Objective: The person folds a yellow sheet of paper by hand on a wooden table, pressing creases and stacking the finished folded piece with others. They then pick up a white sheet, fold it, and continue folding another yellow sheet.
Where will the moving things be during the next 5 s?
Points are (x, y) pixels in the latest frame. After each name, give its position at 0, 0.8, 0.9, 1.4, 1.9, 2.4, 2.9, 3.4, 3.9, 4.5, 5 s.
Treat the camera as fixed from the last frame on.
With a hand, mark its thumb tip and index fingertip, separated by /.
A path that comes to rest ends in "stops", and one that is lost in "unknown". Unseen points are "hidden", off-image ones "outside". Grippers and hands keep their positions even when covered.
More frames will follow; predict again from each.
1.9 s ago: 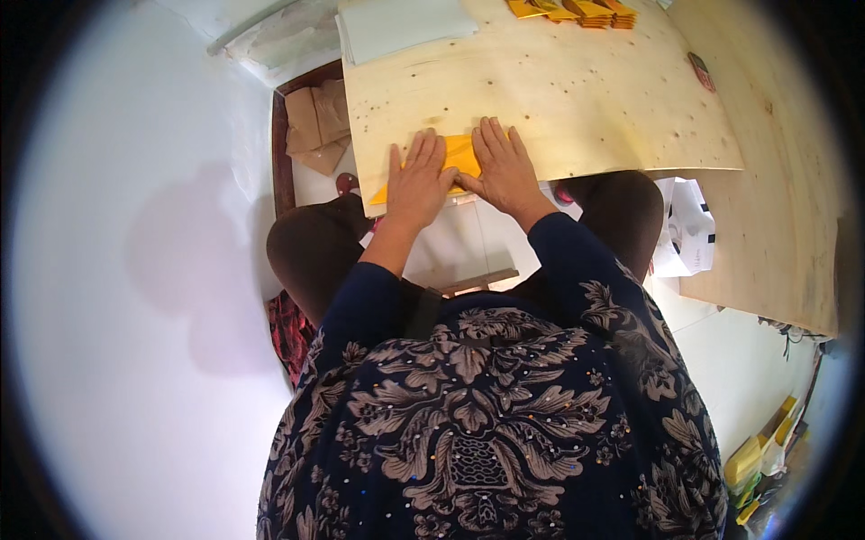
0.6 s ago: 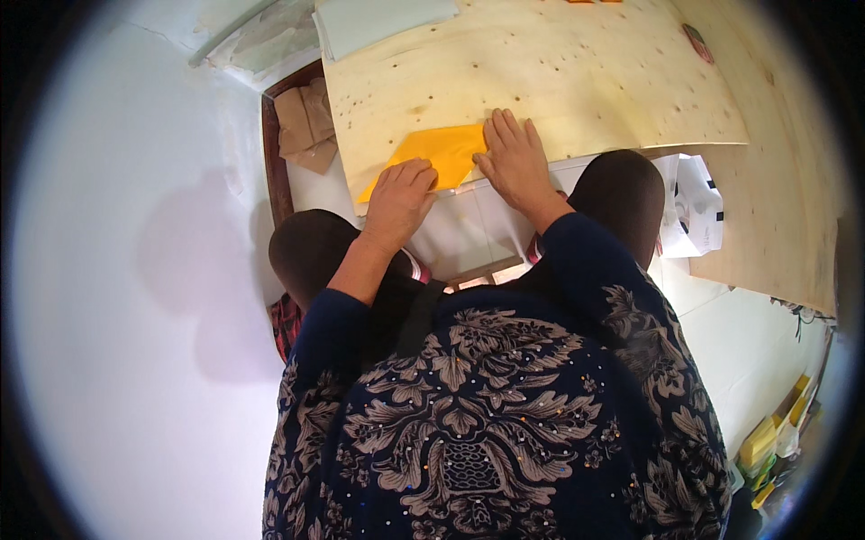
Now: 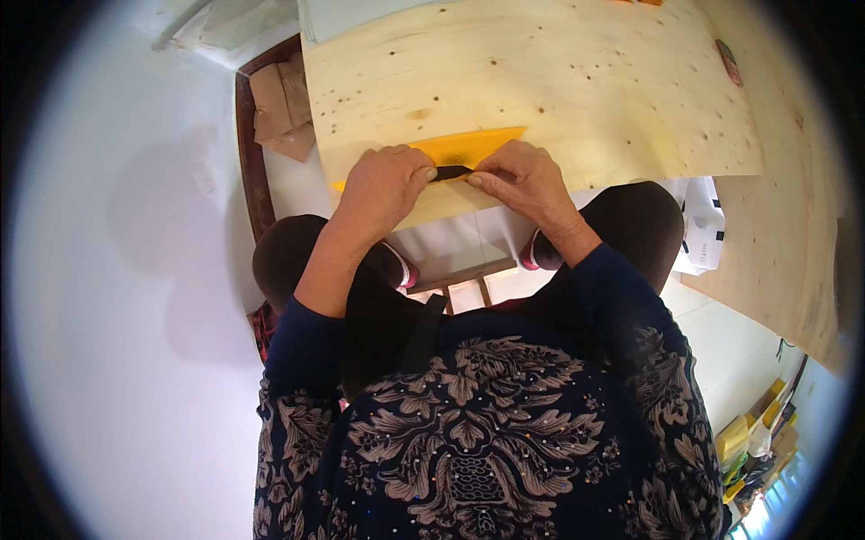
left hand: (431, 173)/(425, 171) (429, 160)/(420, 155) (413, 160)/(404, 153) (401, 161)/(390, 160) (403, 158)/(392, 158) (405, 159)/(394, 159) (421, 161)/(422, 154) (440, 160)/(423, 148) (441, 162)/(421, 148) (416, 145)/(415, 134) (412, 168)/(411, 149)
right hand: (471, 182)/(485, 170) (481, 167)/(502, 172) (482, 168)/(502, 173) (483, 169)/(502, 172) (483, 167)/(505, 172) (482, 166)/(504, 171) (482, 164)/(507, 154) (463, 162)/(505, 147) (478, 170)/(509, 152) (445, 151)/(447, 142) (444, 166)/(447, 145)

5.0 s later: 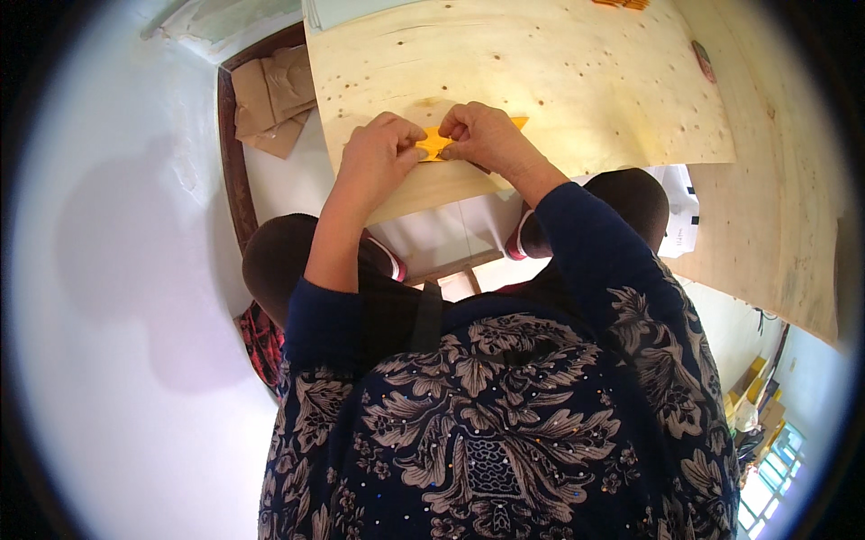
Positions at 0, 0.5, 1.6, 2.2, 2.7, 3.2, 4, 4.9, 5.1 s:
yellow foil paper sheet: (432, 144) (435, 141) (437, 160) (442, 160) (440, 162) (441, 151) (426, 149) (421, 132) (423, 139)
left hand: (416, 154)/(415, 136) (422, 165)/(425, 154) (446, 215)/(434, 172) (461, 204)/(437, 166) (447, 208)/(436, 166) (483, 205)/(443, 139) (408, 165)/(380, 116) (427, 159)/(418, 133) (412, 145)/(403, 117)
right hand: (446, 153)/(448, 133) (445, 152)/(445, 135) (461, 178)/(449, 156) (467, 188)/(447, 157) (454, 226)/(444, 160) (453, 200)/(442, 147) (447, 190)/(442, 141) (431, 186)/(426, 139) (435, 190)/(434, 143)

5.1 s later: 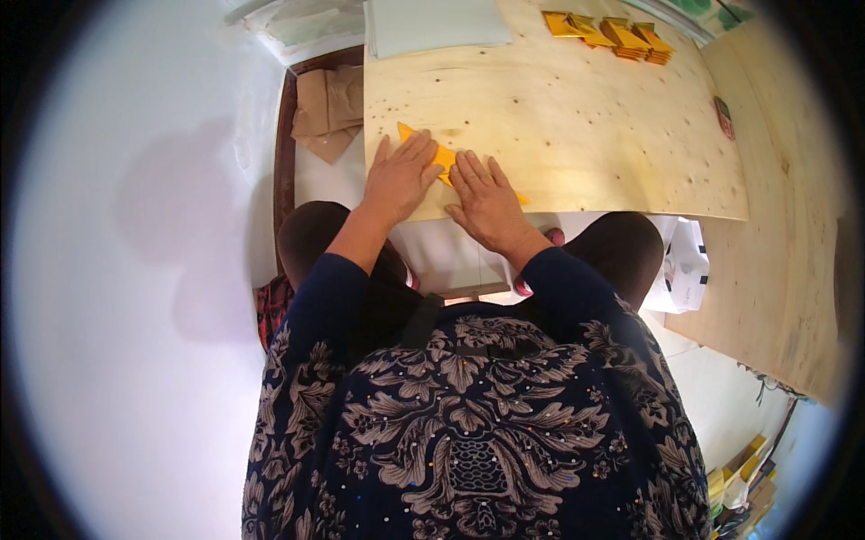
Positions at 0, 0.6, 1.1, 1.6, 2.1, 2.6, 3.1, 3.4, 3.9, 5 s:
yellow foil paper sheet: (446, 163) (446, 159) (451, 171) (431, 161) (425, 163) (424, 167) (426, 163) (430, 157) (437, 156) (437, 154)
left hand: (436, 167)/(433, 143) (446, 215)/(459, 169) (441, 208)/(455, 181) (419, 197)/(433, 172) (408, 219)/(411, 178) (415, 212)/(415, 199) (411, 210)/(415, 201) (412, 200)/(412, 196) (440, 242)/(440, 218) (446, 237)/(437, 198)
right hand: (449, 208)/(454, 168) (458, 205)/(460, 183) (470, 219)/(466, 224) (463, 215)/(451, 189) (441, 211)/(430, 194) (441, 214)/(430, 195) (443, 213)/(434, 200) (438, 209)/(433, 195) (442, 191)/(446, 179) (436, 185)/(448, 177)

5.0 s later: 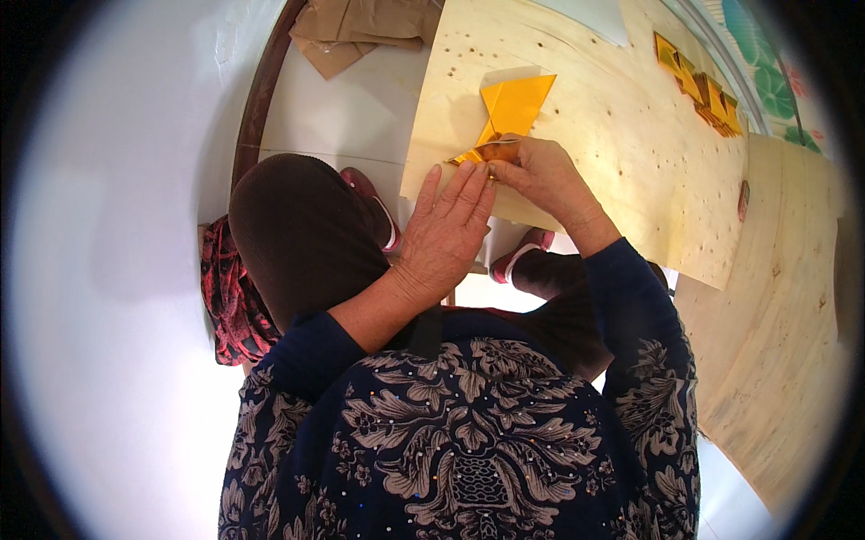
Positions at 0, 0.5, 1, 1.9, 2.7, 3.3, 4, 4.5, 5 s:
yellow foil paper sheet: (501, 127) (502, 124) (493, 123) (494, 120) (501, 117) (506, 115) (498, 134) (513, 164) (599, 224)
left hand: (477, 230)/(488, 184) (473, 223)/(484, 177) (475, 222)/(493, 179) (473, 227)/(493, 181) (472, 213)/(483, 174) (455, 206)/(458, 150) (462, 192)/(472, 182) (476, 239)/(475, 225) (533, 262)/(520, 252)
right hand: (487, 163)/(496, 155) (485, 163)/(501, 155) (492, 140)/(508, 139) (501, 131)/(510, 128) (459, 190)/(482, 141) (457, 201)/(478, 144) (511, 229)/(492, 223) (485, 197)/(473, 201) (621, 292)/(670, 269)

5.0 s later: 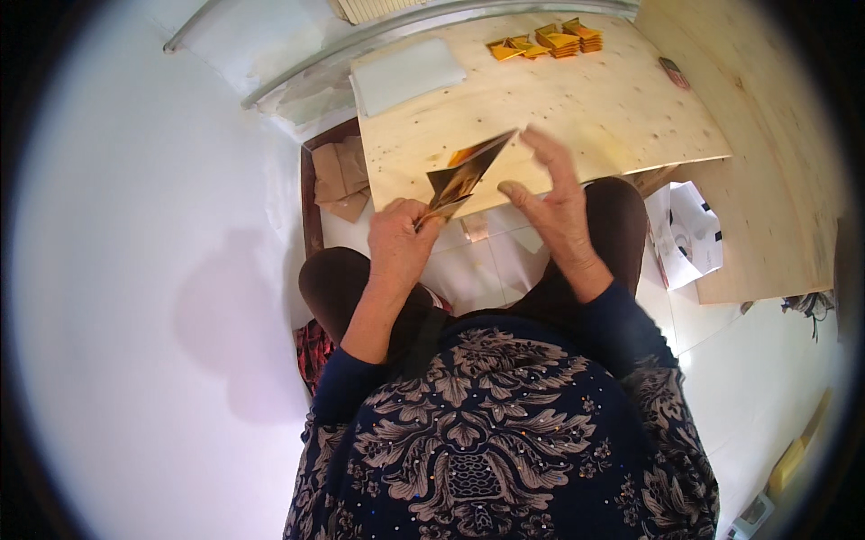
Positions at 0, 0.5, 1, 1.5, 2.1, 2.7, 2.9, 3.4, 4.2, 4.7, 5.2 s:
yellow foil paper sheet: (462, 175) (481, 187) (467, 161) (457, 164) (458, 211) (433, 184) stops
left hand: (441, 222)/(432, 223) (455, 242)/(453, 234) (460, 215)/(456, 202) (459, 217)/(456, 203) (437, 207)/(432, 159) (422, 217)/(430, 202) (412, 216)/(414, 195) (447, 248)/(434, 211) (437, 227)/(439, 215) (437, 214)/(437, 206) (436, 206)/(430, 198)
right hand: (494, 193)/(508, 151) (514, 192)/(523, 183) (524, 136)/(514, 117) (477, 207)/(468, 205) (471, 198)/(464, 183) (448, 184)/(436, 179) (442, 190)/(437, 180) (440, 192)/(434, 179) (452, 200)/(442, 190) (452, 205)/(441, 191) (452, 208)/(453, 201)

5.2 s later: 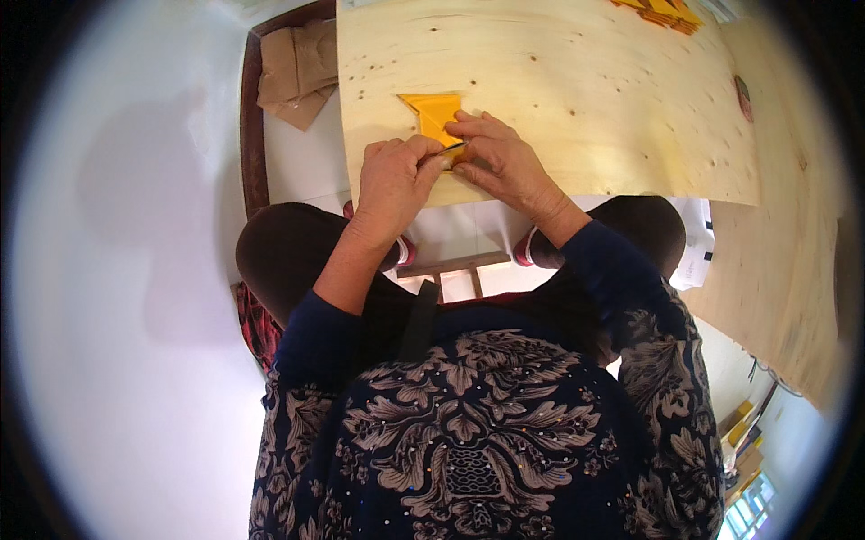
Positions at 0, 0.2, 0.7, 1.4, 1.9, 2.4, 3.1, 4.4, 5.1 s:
left hand: (441, 166)/(433, 149) (427, 189)/(420, 159) (434, 170)/(427, 160) (475, 228)/(464, 176) (477, 232)/(463, 177) (475, 230)/(459, 174) (466, 225)/(450, 171) (465, 208)/(463, 165) (463, 211)/(464, 164)
right hand: (461, 170)/(465, 160) (462, 171)/(472, 164) (463, 160)/(460, 146) (463, 151)/(465, 134) (461, 154)/(478, 141) (463, 151)/(477, 140) (458, 150)/(473, 138) (443, 124)/(451, 113) (443, 120)/(454, 111)

